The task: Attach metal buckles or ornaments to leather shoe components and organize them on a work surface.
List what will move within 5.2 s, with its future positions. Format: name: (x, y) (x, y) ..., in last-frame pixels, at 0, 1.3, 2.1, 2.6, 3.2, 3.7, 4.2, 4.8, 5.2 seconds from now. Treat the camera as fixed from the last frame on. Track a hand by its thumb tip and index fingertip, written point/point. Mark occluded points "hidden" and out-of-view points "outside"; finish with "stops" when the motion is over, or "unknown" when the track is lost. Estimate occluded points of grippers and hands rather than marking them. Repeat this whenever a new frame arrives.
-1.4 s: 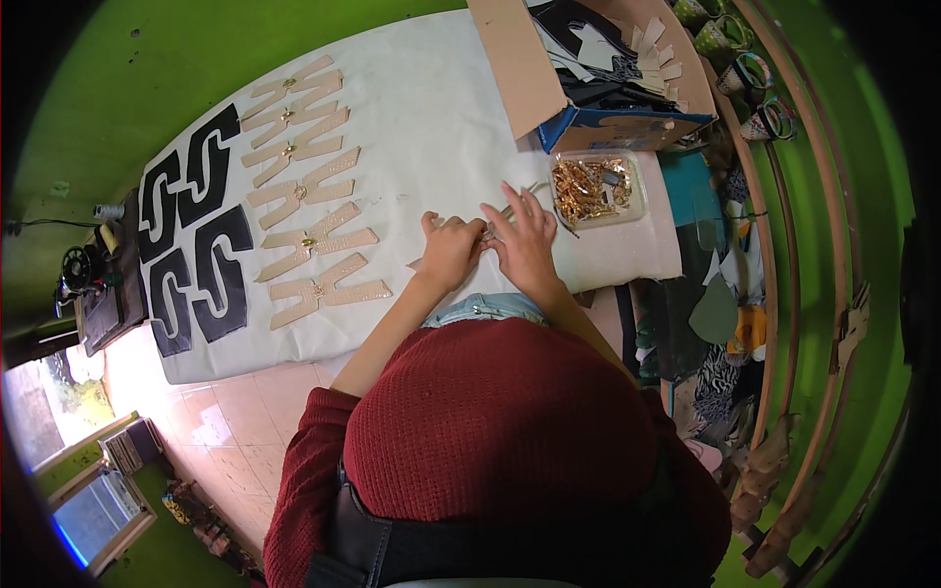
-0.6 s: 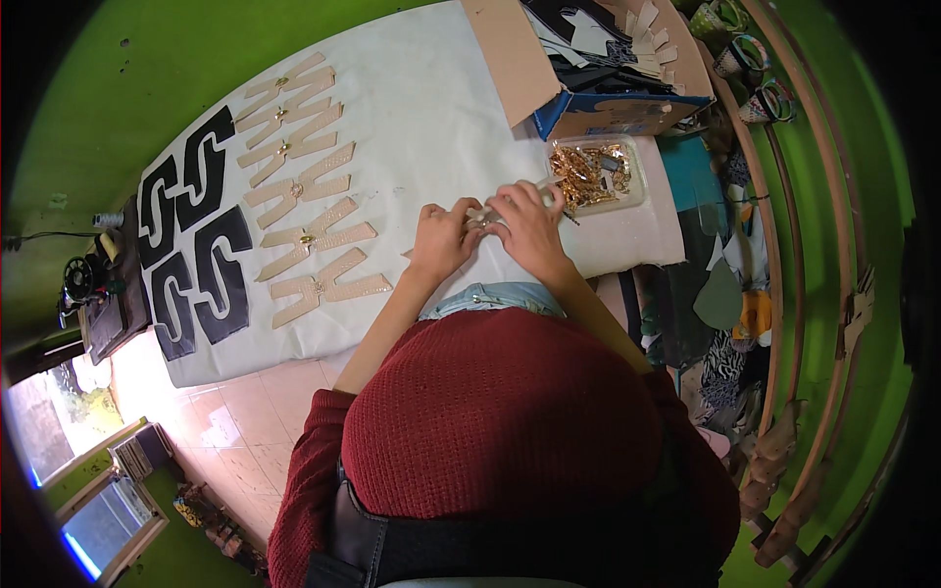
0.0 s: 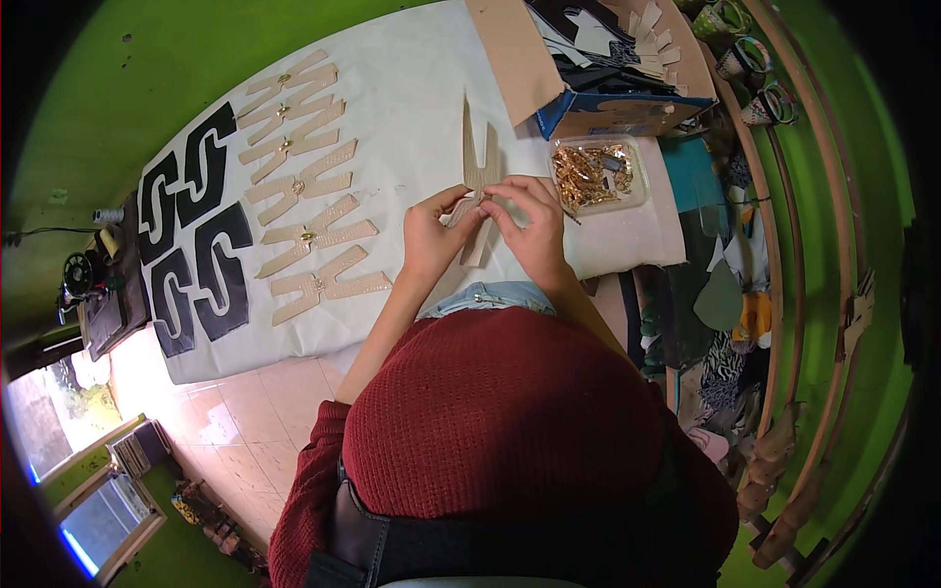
small gold buckle: (484, 200) (487, 206) (485, 204) hidden hidden (487, 204) (491, 202) (494, 202) (503, 212)
left hand: (478, 211)/(462, 189) (477, 184)/(476, 184) (471, 186)/(469, 179) (467, 188)/(468, 173) (468, 188)/(474, 183) (467, 186)/(470, 186) (472, 187)/(476, 186) (476, 191)/(482, 187) (477, 192)/(477, 194)
right hand: (489, 204)/(492, 188) (491, 209)/(498, 192) (487, 205)/(495, 194) (483, 203)/(492, 189) (474, 221)/(482, 178) (479, 218)/(494, 196) (484, 211)/(496, 191) (477, 220)/(515, 160) (483, 227)/(500, 202)

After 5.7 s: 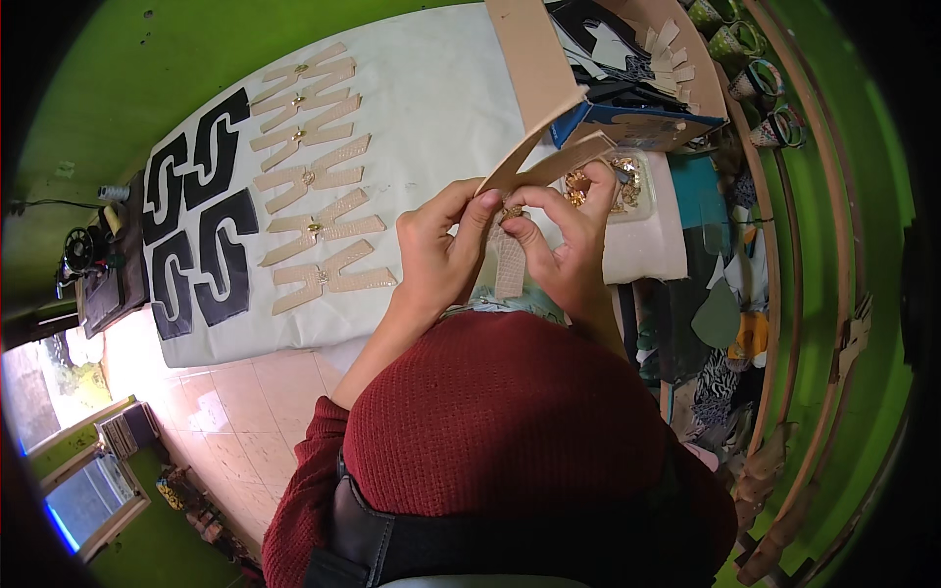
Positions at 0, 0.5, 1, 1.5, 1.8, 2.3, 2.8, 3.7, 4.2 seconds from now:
beige H-shaped leather strap: (506, 197) (509, 216) (513, 216) (507, 200) (515, 204) (518, 220) (525, 188) (486, 163) (506, 174)
left hand: (492, 193)/(492, 185) (489, 198)/(500, 194) (493, 208)/(502, 199) (498, 216)/(482, 174) (496, 222)/(477, 177) (481, 228)/(490, 190) (481, 188)/(464, 156) (475, 160)/(493, 157) (488, 176)/(507, 187)
right hand: (502, 223)/(513, 201) (498, 230)/(516, 184) (493, 221)/(506, 198) (510, 212)/(510, 194) (518, 214)/(519, 195) (521, 229)/(534, 211) (534, 189)/(546, 169) (480, 192)/(491, 133) (503, 191)/(504, 159)

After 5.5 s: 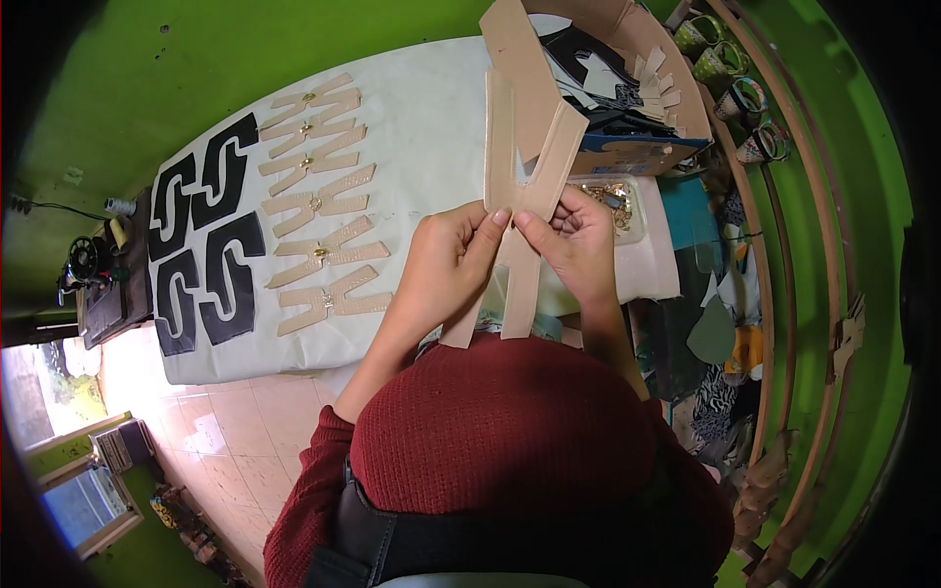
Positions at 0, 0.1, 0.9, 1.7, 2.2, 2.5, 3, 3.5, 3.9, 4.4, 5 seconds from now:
beige H-shaped leather strap: (515, 210) (516, 212) (519, 219) (507, 202) (505, 209) (505, 211) (500, 202) (476, 187) (482, 193) (447, 218) (392, 202)
small gold buckle: hidden hidden hidden hidden hidden hidden hidden hidden (484, 190) (454, 213) (404, 198)
left hand: (501, 218)/(495, 240) (500, 218)/(497, 233) (504, 208)/(503, 239) (489, 199)/(512, 217) (495, 206)/(512, 223) (494, 204)/(510, 226) (492, 199)/(500, 232) (465, 189)/(488, 194) (463, 216)/(468, 193) (444, 222)/(448, 215) (351, 211)/(352, 203)
right hand: (516, 217)/(512, 194) (520, 213)/(515, 191) (525, 220)/(505, 203) (511, 217)/(556, 175) (498, 232)/(518, 194) (504, 229)/(519, 208) (503, 223)/(516, 204) (497, 245)/(494, 188) (502, 200)/(486, 189) (470, 217)/(456, 214) (459, 174)/(453, 176)

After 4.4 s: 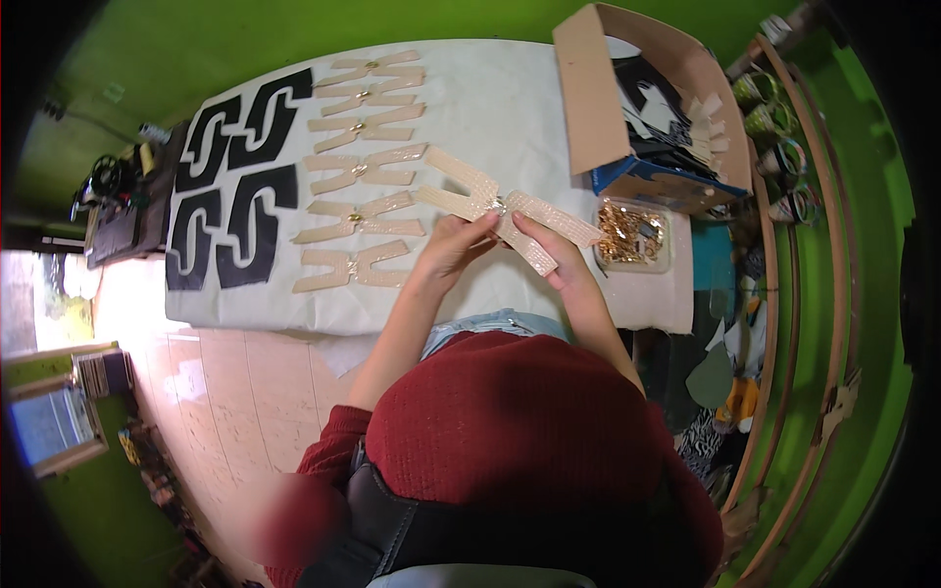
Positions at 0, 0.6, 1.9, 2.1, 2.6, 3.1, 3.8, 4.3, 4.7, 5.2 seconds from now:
beige H-shaped leather strap: (500, 207) (447, 182) (484, 65) (486, 65) (489, 63) (493, 68) (489, 60) stops
small gold buckle: (500, 206) (446, 179) (483, 61) stops
left hand: (490, 212)/(491, 207) (398, 181)/(399, 175) (453, 83)/(448, 80) (455, 83)/(451, 81) (454, 80)/(453, 81) (466, 91)/(471, 70) (465, 84)/(459, 65) (472, 75)/(464, 54) (564, 91)/(566, 66) (658, 176)/(630, 172)
right hand: (516, 213)/(501, 208) (510, 170)/(502, 172) (514, 75)/(534, 62) (518, 73)/(537, 62) (519, 71)/(541, 61) (519, 82)/(530, 65) (493, 74)/(522, 60) (455, 33)/(454, 24) (688, 146)/(685, 135) (689, 144)/(687, 142)

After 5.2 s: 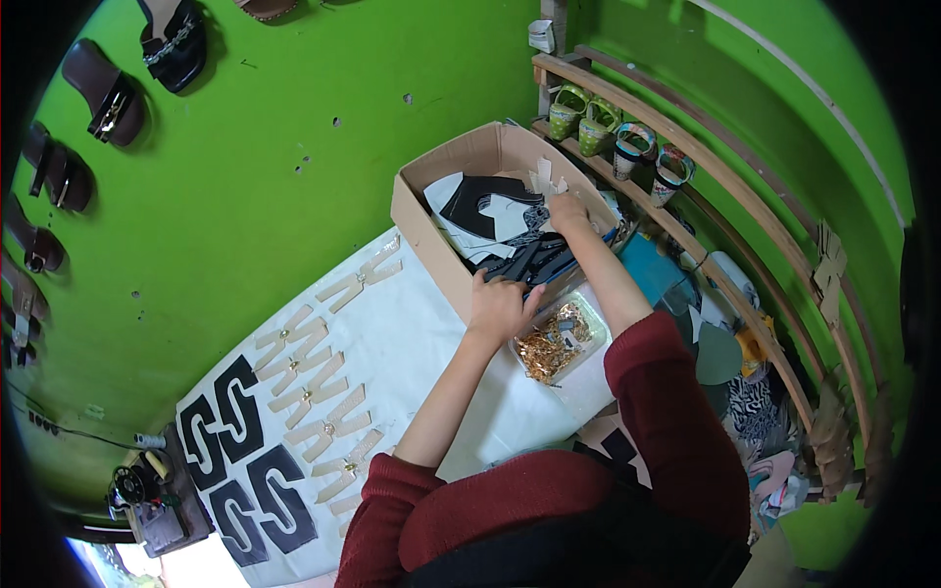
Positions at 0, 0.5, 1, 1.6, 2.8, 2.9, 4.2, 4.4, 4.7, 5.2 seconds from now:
beige H-shaped leather strap: hidden (557, 196) (564, 186) (461, 202) (471, 418) stops
cardboard box of leather pieces: (509, 220) (509, 220) (509, 220) (509, 220) (509, 220) (509, 220) (513, 220) (519, 210) (529, 201) (531, 198)
left hand: (542, 286)/(522, 296) (545, 283)/(522, 300) (547, 283)/(520, 301) (456, 259)/(473, 242) (453, 441)/(423, 431) (465, 448)/(443, 430) (512, 276)/(453, 274) (514, 283)/(472, 262) (516, 269)/(479, 247) (523, 252)/(485, 234)
right hand: (557, 211)/(555, 209) (565, 191)/(562, 183) (583, 152)/(585, 142) (562, 161)/(564, 151) (521, 387)/(515, 382) (520, 389)/(514, 384) (581, 226)/(601, 197) (601, 220)/(614, 195) (608, 211)/(615, 187) (605, 200)/(613, 180)

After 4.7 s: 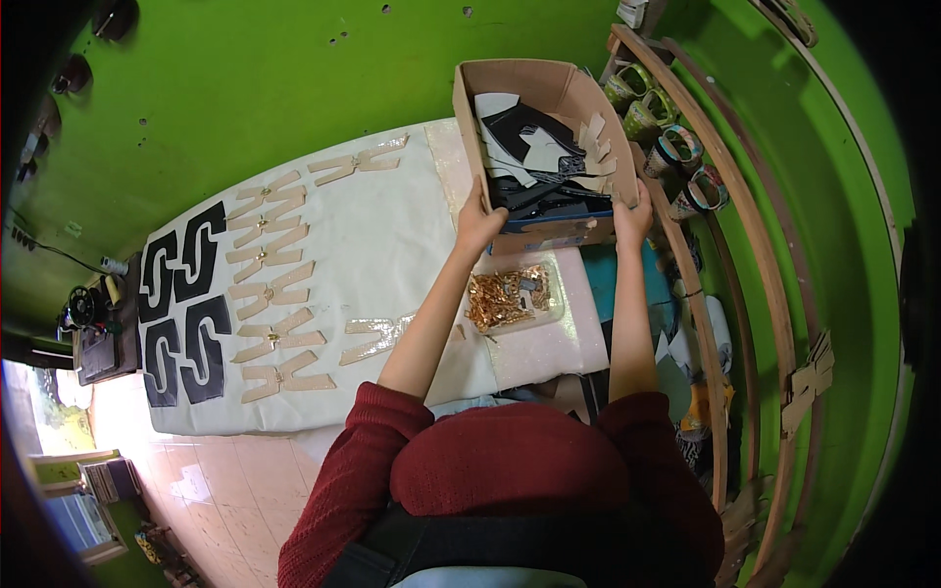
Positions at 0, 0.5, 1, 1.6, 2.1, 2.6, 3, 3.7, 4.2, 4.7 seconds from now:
cardboard box of leather pieces: (544, 151) (548, 150) (564, 149) (572, 161) stops
clear plastic tray of gold buckles: (515, 295) (515, 295) (515, 295) (515, 295) (510, 299) (531, 290) stops
left hand: (500, 208)/(476, 174) (515, 195)/(486, 165) (533, 184)/(496, 162) (534, 225)/(496, 180) (499, 337)/(462, 291) (520, 327)/(488, 284) (512, 320)/(508, 295) (531, 298)/(539, 279) (536, 310)/(541, 298) (532, 292)/(534, 276)
right hand: (618, 196)/(636, 178) (621, 185)/(639, 172) (633, 182)/(651, 170) (577, 226)/(585, 201) (510, 311)/(499, 283) (545, 290)/(534, 268) (570, 270)/(564, 263) (564, 278)/(556, 264) (549, 279)/(549, 270) (566, 284)/(567, 276)

